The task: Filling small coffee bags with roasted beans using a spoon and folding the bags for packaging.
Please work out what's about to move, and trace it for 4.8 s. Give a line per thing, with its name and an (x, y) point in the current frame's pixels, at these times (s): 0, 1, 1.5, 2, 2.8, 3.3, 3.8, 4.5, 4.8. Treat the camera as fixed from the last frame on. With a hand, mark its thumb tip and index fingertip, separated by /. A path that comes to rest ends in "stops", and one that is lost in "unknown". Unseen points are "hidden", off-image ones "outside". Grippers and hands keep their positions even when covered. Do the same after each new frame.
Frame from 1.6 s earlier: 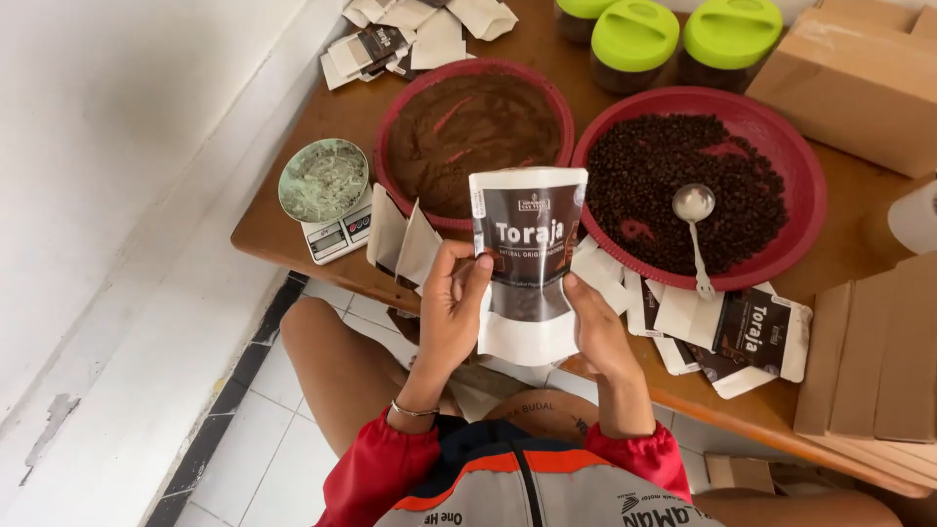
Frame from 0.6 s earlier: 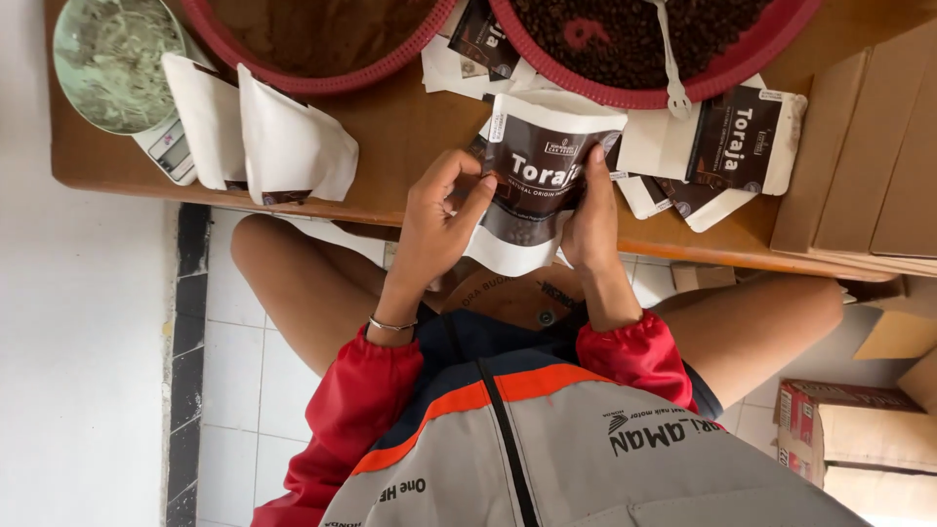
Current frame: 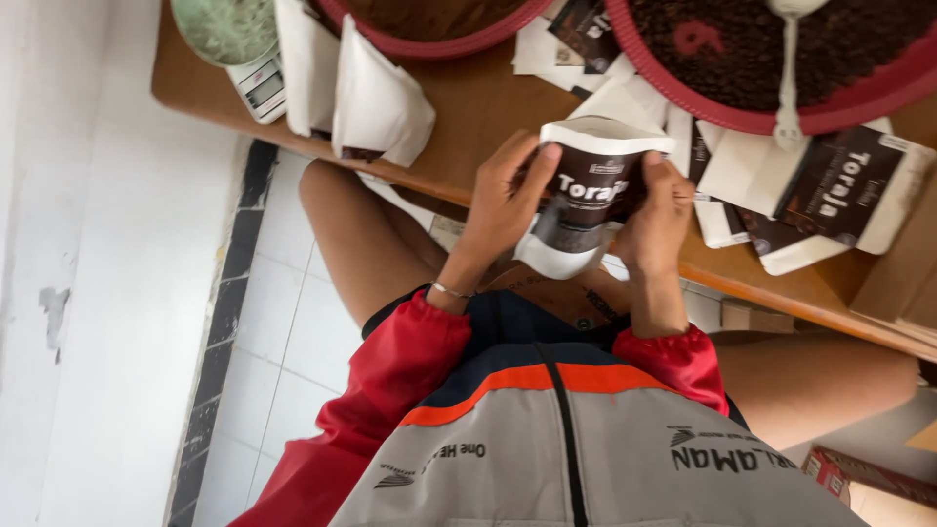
bean-filled Toraja coffee pouch: (589, 195) (570, 202) (566, 200) (565, 204) (561, 214) (556, 207) (547, 212) (549, 192) (562, 169)
left hand: (556, 151)/(565, 144) (537, 146)/(546, 160) (551, 150)/(560, 152) (568, 168)/(564, 164) (564, 175)/(561, 171) (567, 170)/(567, 171) (541, 176)/(533, 174) (519, 160)/(511, 163) (505, 136)/(514, 139)
right hand: (656, 154)/(636, 182) (635, 156)/(611, 169) (605, 163)/(598, 161) (576, 181)/(579, 158) (577, 175)/(579, 170) (566, 184)/(570, 170) (569, 181)/(562, 174) (586, 171)/(565, 173) (609, 126)/(587, 129)

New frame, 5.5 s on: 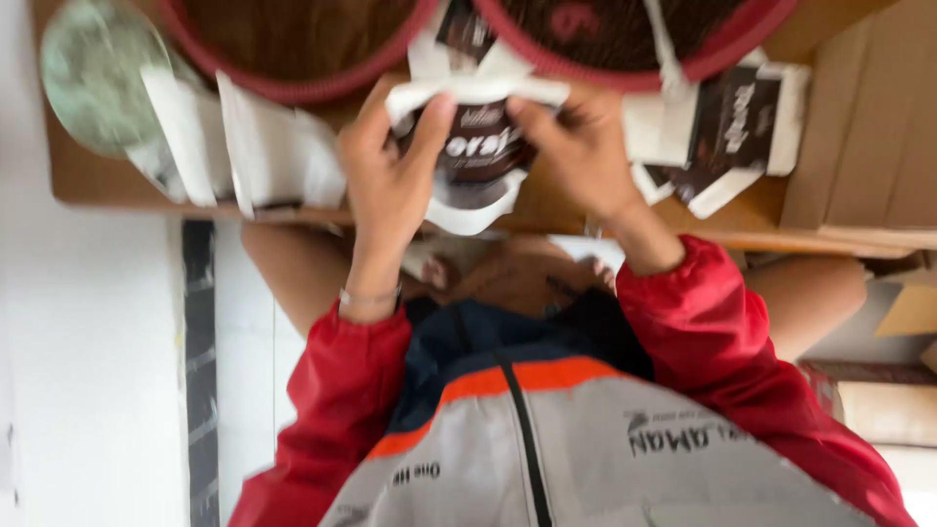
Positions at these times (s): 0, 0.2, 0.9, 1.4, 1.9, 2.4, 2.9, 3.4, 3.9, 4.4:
bean-filled Toraja coffee pouch: (476, 151) (505, 158) (494, 185) (490, 185) (476, 179) (465, 184) (483, 187) (495, 189) stops
left hand: (451, 106)/(446, 95) (492, 113)/(487, 104) (499, 160)/(481, 144) (474, 157)/(457, 157) (448, 158)/(420, 174) (428, 161)/(396, 181) (451, 148)/(456, 149) (491, 164)/(482, 167) (479, 151)/(478, 171) (451, 142)/(465, 177)
right hand: (516, 111)/(507, 95) (515, 111)/(510, 102) (500, 151)/(501, 140) (518, 143)/(518, 146) (524, 142)/(537, 140) (518, 169)/(517, 134) (513, 147)/(494, 158) (503, 153)/(492, 156) (521, 136)/(507, 152) (540, 118)/(522, 142)

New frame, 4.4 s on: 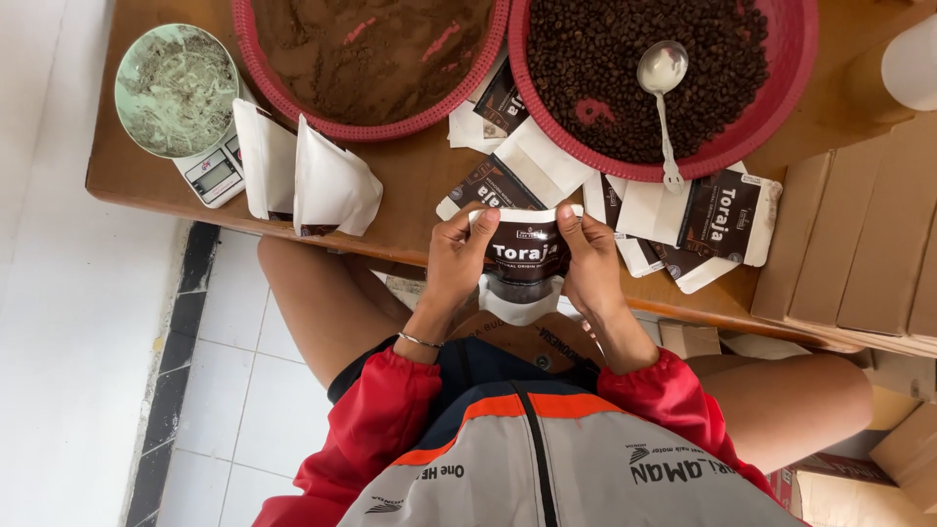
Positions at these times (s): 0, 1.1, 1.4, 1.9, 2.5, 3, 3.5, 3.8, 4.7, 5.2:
bean-filled Toraja coffee pouch: (524, 261) (502, 270) (487, 266) (468, 256) (488, 224) (441, 201) (425, 181) (404, 159) (382, 159) (390, 172)
filled white-backed coffee pouch: (334, 183) (334, 183) (334, 183) (334, 183) (334, 183) (334, 183) (334, 183) (334, 183) (360, 163) (348, 191)
filled white-backed coffee pouch: (266, 161) (266, 161) (266, 161) (266, 161) (266, 161) (266, 161) (266, 161) (266, 161) (266, 161) (288, 150)
left hand: (495, 214)/(500, 243) (516, 256)/(509, 247) (483, 241)/(469, 239) (460, 228)/(456, 233) (475, 190)/(476, 189) (467, 215)/(434, 142) (397, 204)/(407, 175) (372, 189)/(378, 156) (285, 218)/(303, 178) (357, 219)/(308, 146)
right hand: (566, 207)/(548, 223) (542, 246)/(526, 257) (540, 246)/(518, 256) (525, 257)/(508, 250) (499, 267)/(491, 216) (463, 279)/(468, 204) (511, 256)/(494, 248) (523, 244)/(499, 233) (358, 244)/(399, 135) (417, 203)/(401, 137)

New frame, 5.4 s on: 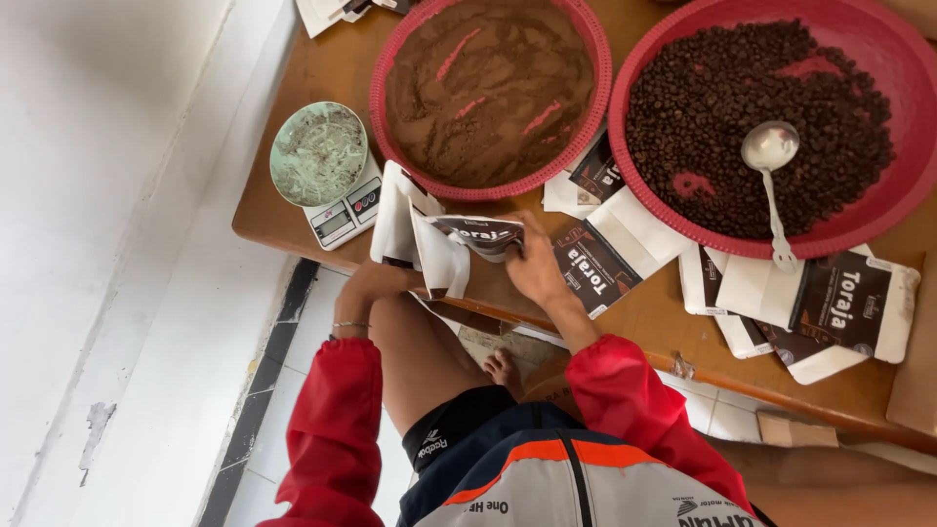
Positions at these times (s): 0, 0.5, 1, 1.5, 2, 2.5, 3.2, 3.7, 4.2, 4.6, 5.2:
bean-filled Toraja coffee pouch: (480, 236) (483, 224) (505, 216) (495, 216) (477, 231) (474, 234) (502, 224) (494, 222) (502, 224) stops
filled white-backed coffee pouch: (441, 256) (443, 254) (447, 254) (448, 249) (437, 233) (438, 226) (443, 211) stops
left hand: (402, 318)/(418, 265) (442, 278)/(418, 236) (435, 275)/(409, 236) (435, 303)/(389, 241) (452, 274)/(425, 261) (442, 268)/(431, 281) (484, 249)/(479, 267) (428, 263)/(405, 256) (416, 254)/(404, 239) (434, 255)/(415, 235) (447, 270)/(405, 236)
right hand: (512, 252)/(489, 224) (519, 238)/(516, 219) (545, 217)/(538, 213) (525, 199)/(523, 207) (501, 229)/(499, 194) (463, 281)/(502, 205) (504, 274)/(520, 171) (478, 284)/(521, 184) (485, 270)/(520, 190) (479, 276)/(534, 183) (488, 277)/(542, 184)

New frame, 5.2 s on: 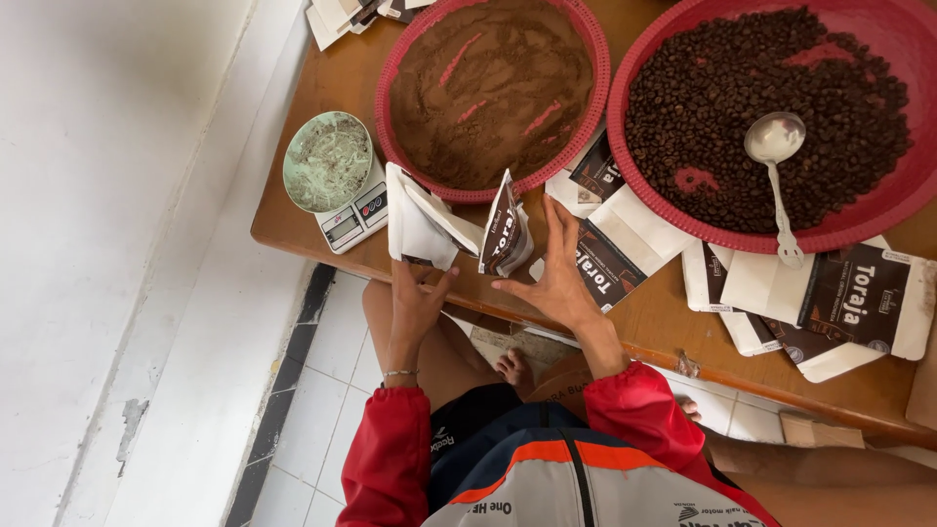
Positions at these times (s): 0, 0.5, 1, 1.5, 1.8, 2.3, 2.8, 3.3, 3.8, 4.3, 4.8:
bean-filled Toraja coffee pouch: (505, 228) (505, 228) (505, 228) (505, 228) (505, 228) (506, 226) (486, 233) (480, 235) (474, 229) (502, 213) (502, 213)
filled white-backed coffee pouch: (448, 220) (448, 220) (431, 194) (428, 204) stops
filled white-backed coffee pouch: (414, 222) (413, 215) (410, 210) (405, 218) (391, 225) stops
left hand: (454, 277)/(412, 245) (487, 292)/(473, 274) (454, 272)/(411, 245) (438, 264)/(413, 240) (452, 275)/(441, 276) (515, 284)/(481, 266) (503, 282)/(468, 266) (497, 272)/(467, 262) (485, 272)/(464, 256) (580, 338)/(568, 321) (640, 338)/(634, 319)
right hand: (493, 284)/(545, 191) (552, 230)/(601, 167) (451, 226)/(455, 210) (450, 226)/(452, 210) (493, 229)/(505, 172) (618, 303)/(622, 274) (630, 337)/(632, 311) (629, 348)/(632, 321) (625, 349)/(627, 325) (705, 337)/(705, 333) (678, 316)/(673, 299)

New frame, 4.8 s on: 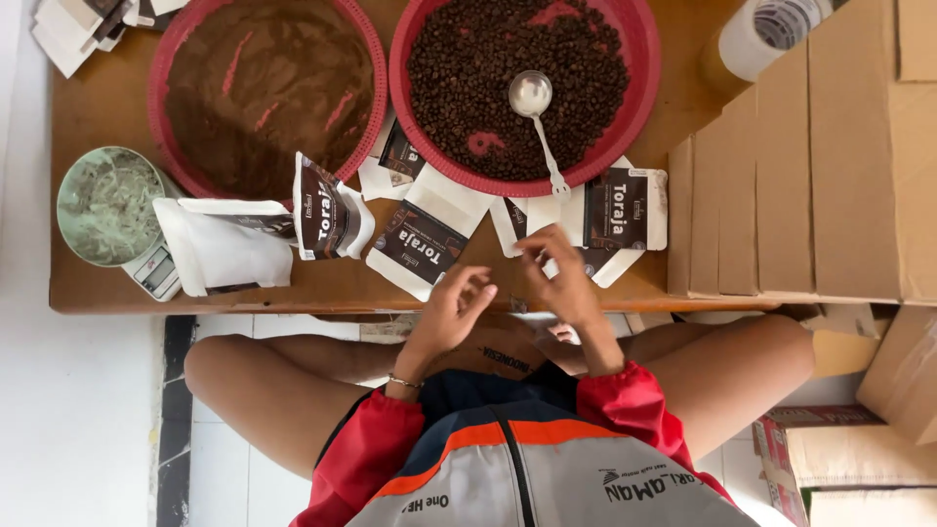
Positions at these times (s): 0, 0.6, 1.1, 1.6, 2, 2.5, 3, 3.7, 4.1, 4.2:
flat empty Toraja pouch: (509, 224) (509, 224) (509, 224) (523, 200) (528, 202) (536, 238) (532, 236) (503, 216) (512, 204) (512, 205)
left hand: (496, 290)/(490, 273) (498, 255)/(484, 239) (459, 265)/(429, 214) (530, 231)/(507, 225) (532, 234)/(520, 237) (499, 277)/(494, 282) (480, 279)/(476, 283) (421, 252)/(419, 262) (436, 223)/(429, 194) (437, 221)/(431, 193)
right hand: (526, 257)/(514, 245) (585, 237)/(584, 228) (584, 227)/(582, 224) (623, 227)/(604, 230) (609, 252)/(593, 252) (570, 267)/(557, 285) (617, 263)/(613, 259) (557, 260)/(559, 249) (568, 260)/(571, 247) (569, 261)/(571, 248)

